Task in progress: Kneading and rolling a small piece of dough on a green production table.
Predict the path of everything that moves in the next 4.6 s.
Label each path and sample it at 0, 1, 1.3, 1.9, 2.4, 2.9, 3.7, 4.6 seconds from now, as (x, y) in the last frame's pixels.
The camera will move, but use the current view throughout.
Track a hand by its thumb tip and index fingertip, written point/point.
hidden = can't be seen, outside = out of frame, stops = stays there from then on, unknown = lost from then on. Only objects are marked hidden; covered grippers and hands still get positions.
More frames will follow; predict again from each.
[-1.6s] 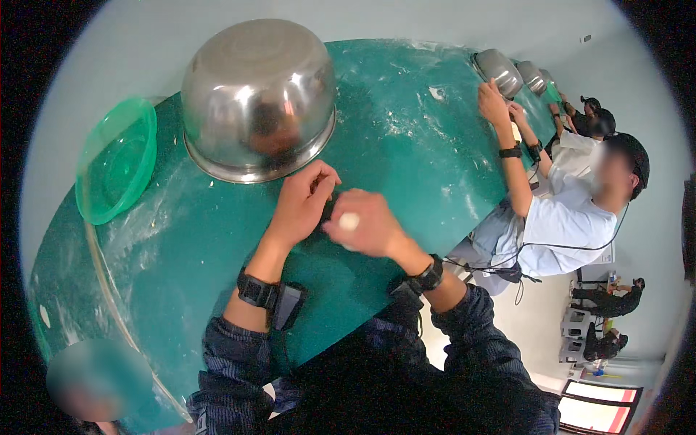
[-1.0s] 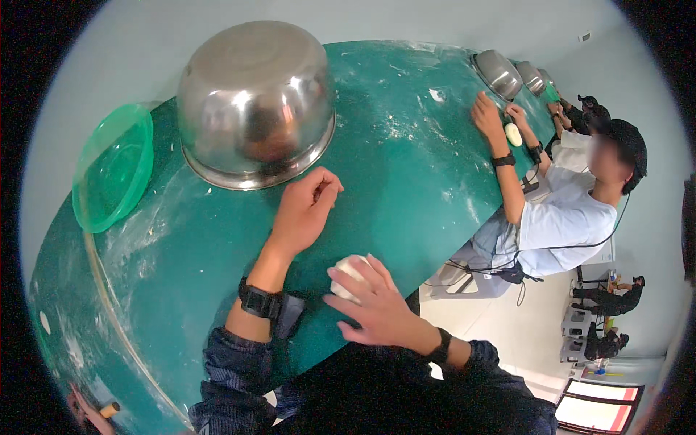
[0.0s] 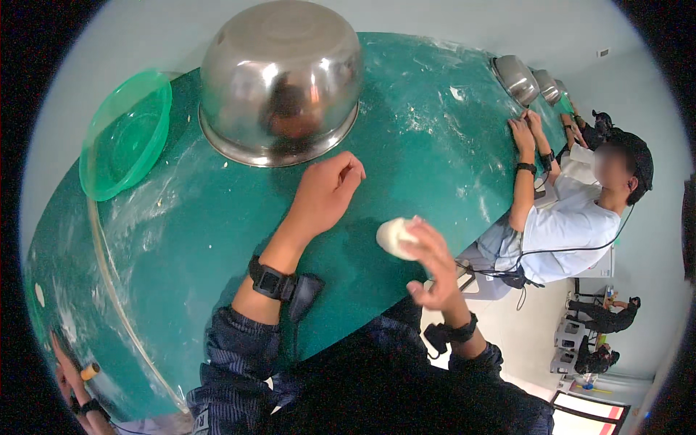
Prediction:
small white dough ball: (398, 238) (385, 252) (362, 229) (384, 249) (364, 228) (390, 229) (366, 217) (399, 224)
right hand: (403, 285)/(399, 241) (378, 305)/(372, 262) (338, 244)/(342, 221) (373, 279)/(381, 242) (341, 234)/(349, 217) (386, 242)/(393, 204) (349, 226)/(345, 200) (383, 214)/(385, 189)

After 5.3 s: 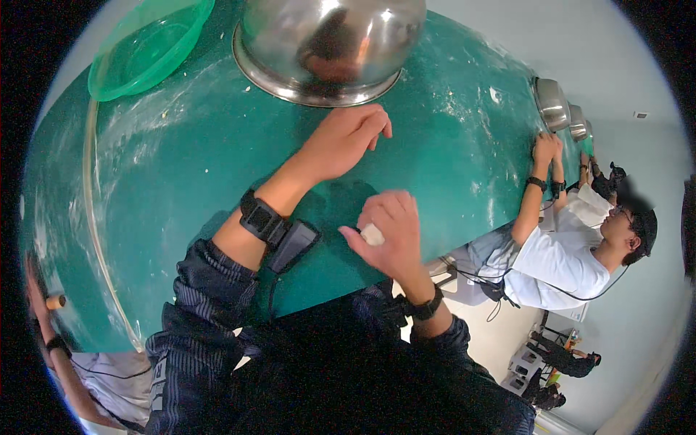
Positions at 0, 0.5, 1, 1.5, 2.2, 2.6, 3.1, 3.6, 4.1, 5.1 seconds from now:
small white dough ball: (378, 233) (409, 222) (350, 243) (415, 228) (411, 209) (378, 246) (405, 205) (389, 228) (417, 200) (416, 209)
left hand: (382, 116)/(382, 138) (382, 125)/(378, 138) (387, 126)/(383, 138) (385, 126)/(381, 137) (383, 130)/(379, 142) (384, 129)/(381, 140) (380, 132)/(377, 141) stops
right hand: (354, 229)/(359, 211) (407, 227)/(427, 184) (325, 245)/(333, 230) (402, 236)/(429, 197) (398, 204)/(420, 169) (363, 273)/(368, 238) (384, 204)/(402, 178) (360, 252)/(374, 220) (408, 194)/(428, 165) (421, 207)/(438, 171)

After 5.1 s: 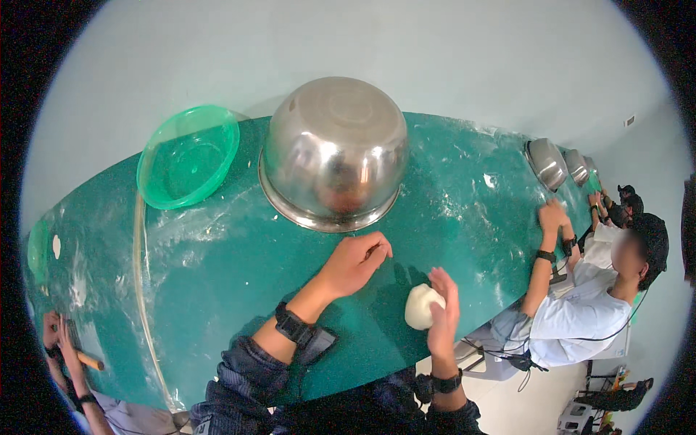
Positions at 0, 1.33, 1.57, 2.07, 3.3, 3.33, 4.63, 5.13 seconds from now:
small white dough ball: (424, 307) (385, 337) (372, 318) (422, 317) (422, 338) (419, 338) (380, 312) (414, 330)
right hand: (429, 305)/(440, 271) (363, 365)/(363, 339) (347, 324)/(348, 310) (431, 335)/(432, 301) (401, 339)/(418, 319) (397, 339)/(411, 319) (358, 314)/(366, 298) (406, 341)/(432, 309)

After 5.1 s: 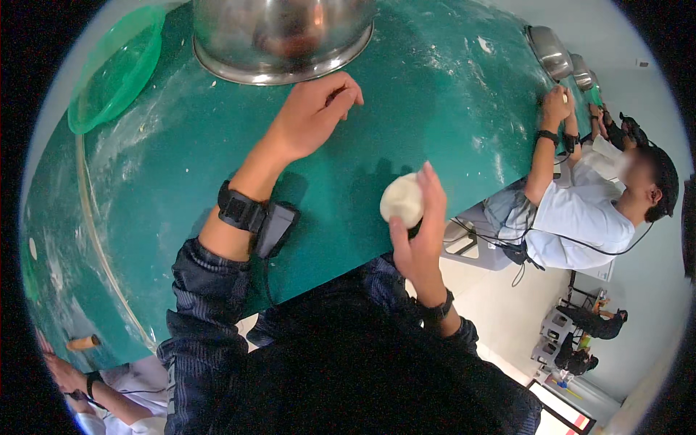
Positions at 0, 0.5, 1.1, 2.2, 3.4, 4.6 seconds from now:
small white dough ball: (403, 201) (362, 188) (376, 207) (359, 196) (374, 178) (395, 184)
right hand: (395, 216)/(425, 174) (338, 185)/(346, 167) (347, 238)/(356, 195) (333, 218)/(338, 199) (348, 180)/(353, 143) (383, 190)/(406, 146)

